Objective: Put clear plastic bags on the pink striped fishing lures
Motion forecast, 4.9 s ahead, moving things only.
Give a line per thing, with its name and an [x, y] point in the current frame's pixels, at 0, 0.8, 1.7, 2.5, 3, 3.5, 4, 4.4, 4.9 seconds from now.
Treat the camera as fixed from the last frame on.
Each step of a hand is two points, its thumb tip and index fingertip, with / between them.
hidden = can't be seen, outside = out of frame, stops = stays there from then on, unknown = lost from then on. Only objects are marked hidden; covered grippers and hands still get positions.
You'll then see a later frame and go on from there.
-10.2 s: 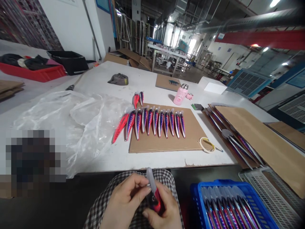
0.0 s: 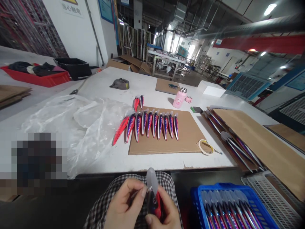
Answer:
left hand: [145, 187]/[141, 191] [144, 186]/[146, 185] [143, 186]/[145, 183] [143, 189]/[143, 185] [143, 191]/[141, 192] [144, 191]/[140, 188] [142, 189]/[146, 192] [143, 186]/[142, 193] [142, 189]/[143, 192]
right hand: [146, 219]/[155, 188] [150, 216]/[152, 183] [151, 215]/[151, 183] [151, 214]/[152, 187] [153, 216]/[150, 188] [153, 217]/[149, 187] [152, 213]/[151, 185] [152, 212]/[151, 186] [152, 215]/[149, 188]

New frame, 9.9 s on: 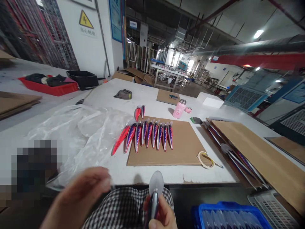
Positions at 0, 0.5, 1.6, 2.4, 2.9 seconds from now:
left hand: [111, 177]/[103, 176] [141, 194]/[139, 201] [145, 208]/[148, 197] [144, 199]/[146, 198] [142, 200]/[147, 193]

